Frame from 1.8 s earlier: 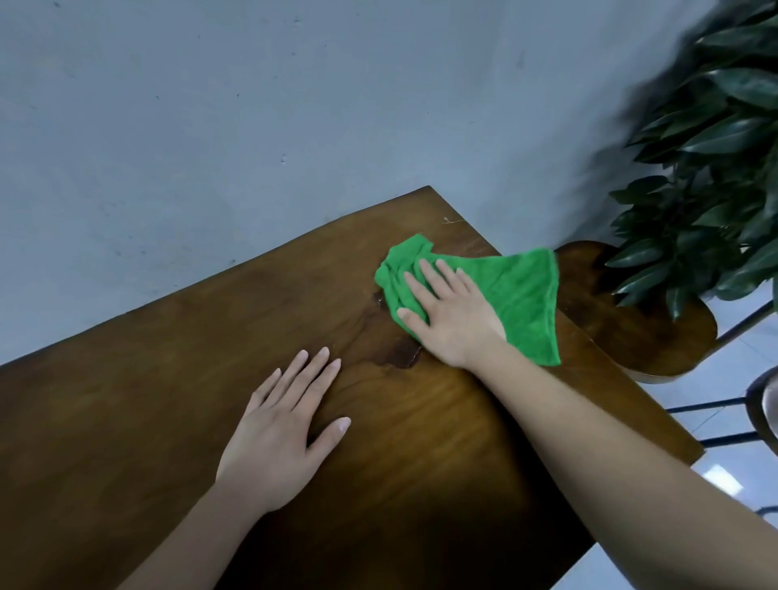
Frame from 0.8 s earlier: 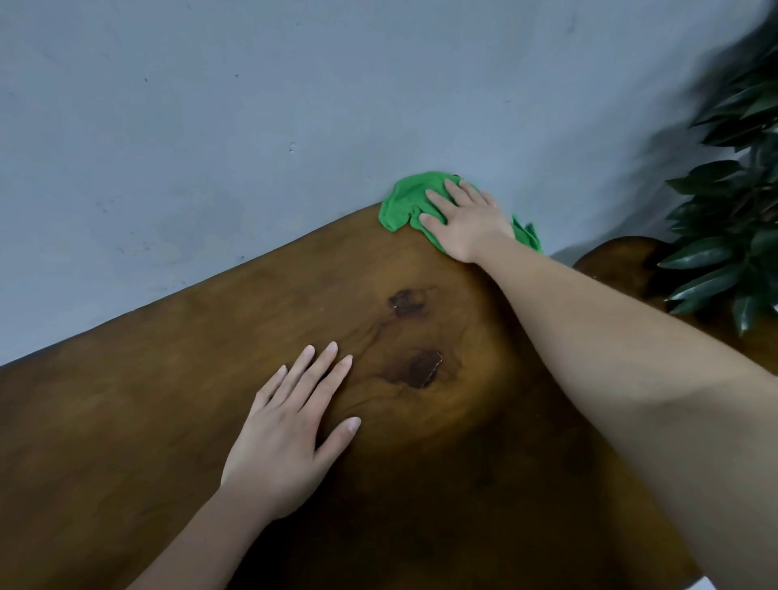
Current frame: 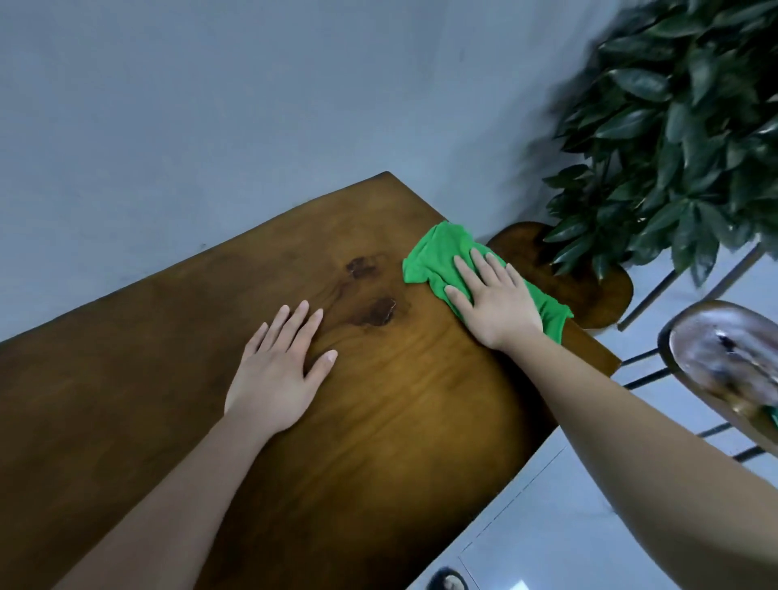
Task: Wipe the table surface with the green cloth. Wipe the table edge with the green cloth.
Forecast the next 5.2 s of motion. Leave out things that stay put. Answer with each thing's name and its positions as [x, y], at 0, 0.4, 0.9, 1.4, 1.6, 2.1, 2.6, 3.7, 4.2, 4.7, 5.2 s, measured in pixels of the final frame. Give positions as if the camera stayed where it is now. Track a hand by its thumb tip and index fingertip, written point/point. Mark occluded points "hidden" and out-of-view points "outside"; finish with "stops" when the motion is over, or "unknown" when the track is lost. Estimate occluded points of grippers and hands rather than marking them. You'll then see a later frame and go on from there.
green cloth: [477, 277] [496, 297] [462, 260] [453, 240] [417, 217] [401, 191] [439, 222] [513, 270] [471, 254] [525, 290] [570, 334]
left hand: [331, 344]/[317, 304] [343, 336]/[325, 297] [424, 267]/[397, 243] [429, 254]/[408, 230] [428, 254]/[408, 230] [431, 251]/[408, 229] [430, 252]/[405, 231] [449, 274]/[417, 251] [488, 297]/[445, 276] [537, 346]/[496, 313] [540, 387]/[515, 340]
right hand: [448, 282]/[458, 253] [464, 300]/[467, 267] [475, 266]/[460, 244] [463, 233]/[453, 218] [430, 209]/[419, 198] [416, 194]/[405, 181] [448, 224]/[434, 203] [529, 286]/[515, 254] [489, 254]/[472, 236] [545, 298]/[526, 274] [601, 341]/[593, 313]

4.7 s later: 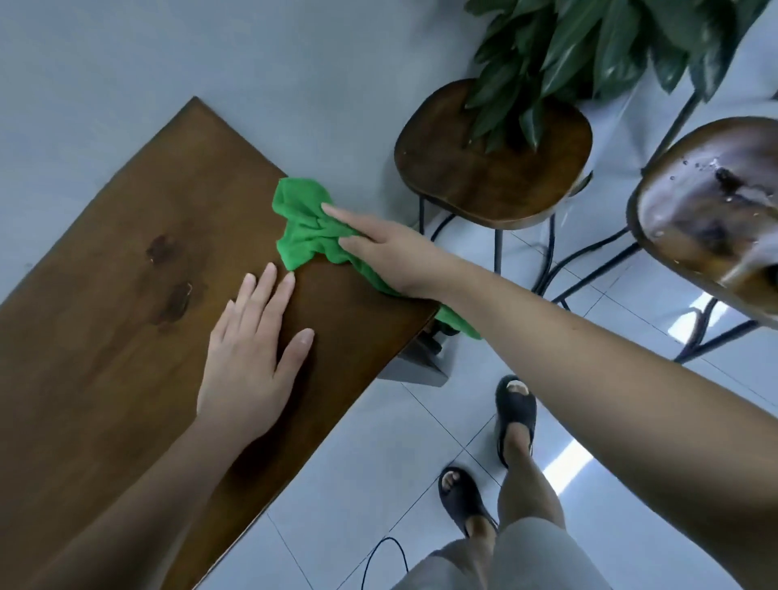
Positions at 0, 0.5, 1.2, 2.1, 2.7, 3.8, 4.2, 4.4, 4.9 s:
green cloth: [322, 231] [378, 279] [359, 368] [386, 341] outside outside outside [183, 576] outside
left hand: [311, 317]/[291, 272] [315, 368]/[303, 307] [262, 448]/[261, 382] [225, 508]/[224, 433] outside/[116, 547] outside outside outside outside
right hand: [346, 236]/[328, 204] [413, 280]/[408, 240] [321, 414]/[386, 375] [370, 355]/[438, 320] outside outside outside outside/[224, 569] outside

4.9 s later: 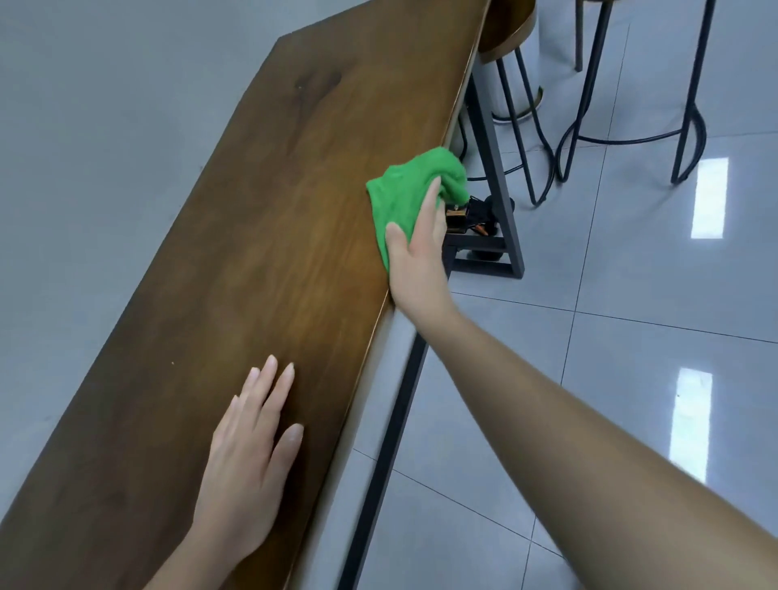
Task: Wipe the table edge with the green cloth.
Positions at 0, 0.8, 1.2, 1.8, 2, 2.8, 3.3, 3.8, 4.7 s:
green cloth: [412, 198] [326, 425] [374, 292] [275, 580] [315, 469] outside outside outside outside
left hand: [293, 417]/[291, 365] [246, 521]/[247, 454] [247, 518]/[247, 453] [228, 552]/[236, 478] outside/[214, 538] outside outside outside outside
right hand: [398, 223]/[440, 175] [306, 460]/[362, 401] [360, 323]/[409, 270] outside/[315, 555] [289, 505]/[351, 443] outside outside outside outside

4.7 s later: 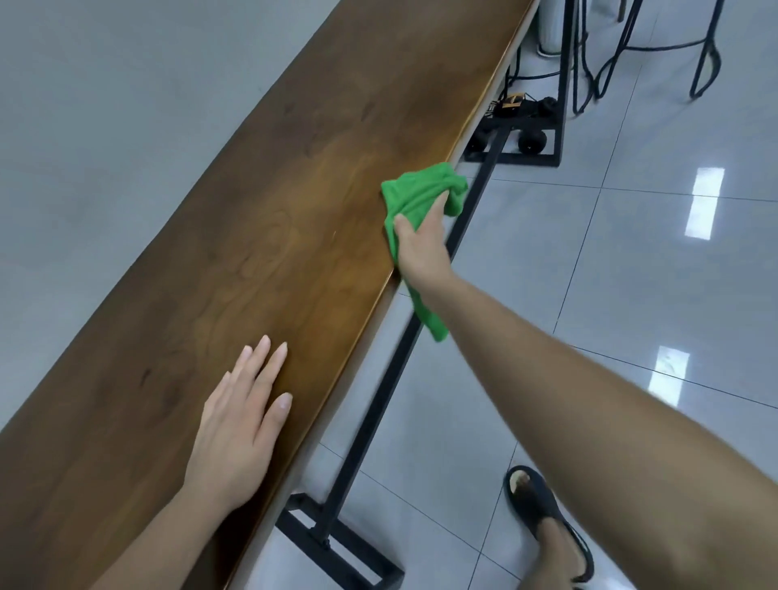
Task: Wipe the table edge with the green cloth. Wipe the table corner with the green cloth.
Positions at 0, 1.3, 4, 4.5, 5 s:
green cloth: [419, 215] [405, 246] hidden outside outside
left hand: [281, 388]/[283, 345] [277, 392]/[280, 341] outside outside outside
right hand: [400, 216]/[446, 191] [381, 253]/[430, 229] unknown

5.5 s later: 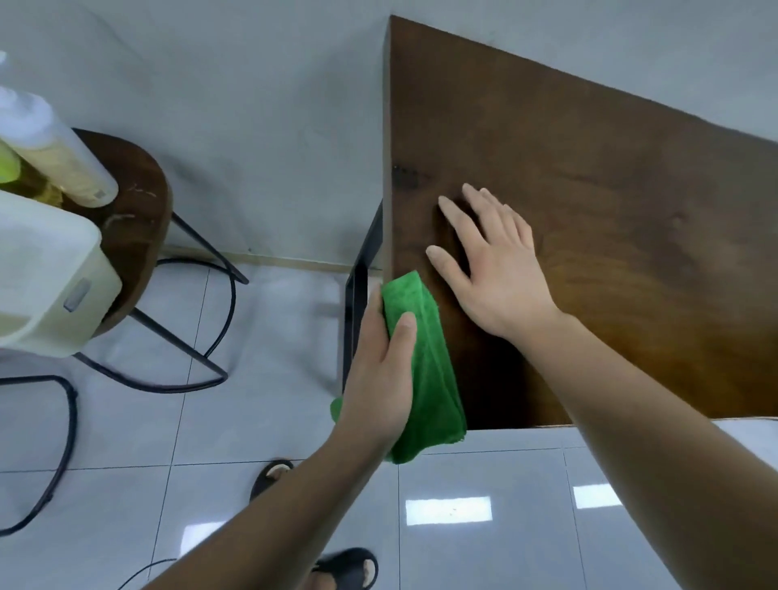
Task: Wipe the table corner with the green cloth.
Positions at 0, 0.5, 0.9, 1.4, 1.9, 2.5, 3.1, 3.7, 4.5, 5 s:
green cloth: [417, 367] [411, 252] [407, 126] [411, 86] [418, 178] [429, 364] [411, 163] [414, 103] [440, 268] [511, 344]
left hand: [402, 308]/[389, 272] [407, 184]/[380, 166] [410, 58]/[405, 87] [419, 23]/[398, 39] [435, 133]/[400, 85] [448, 337]/[422, 262] [437, 125]/[419, 75] [436, 61]/[420, 25] [478, 230]/[463, 181] [621, 312]/[583, 258]
right hand: [438, 242]/[448, 200] [440, 226]/[450, 179] [436, 227]/[449, 181] [440, 226]/[452, 179] [439, 224]/[468, 162] [453, 212]/[459, 176] [458, 209]/[465, 177] [451, 209]/[466, 167] [503, 302]/[484, 267] [633, 373]/[610, 352]

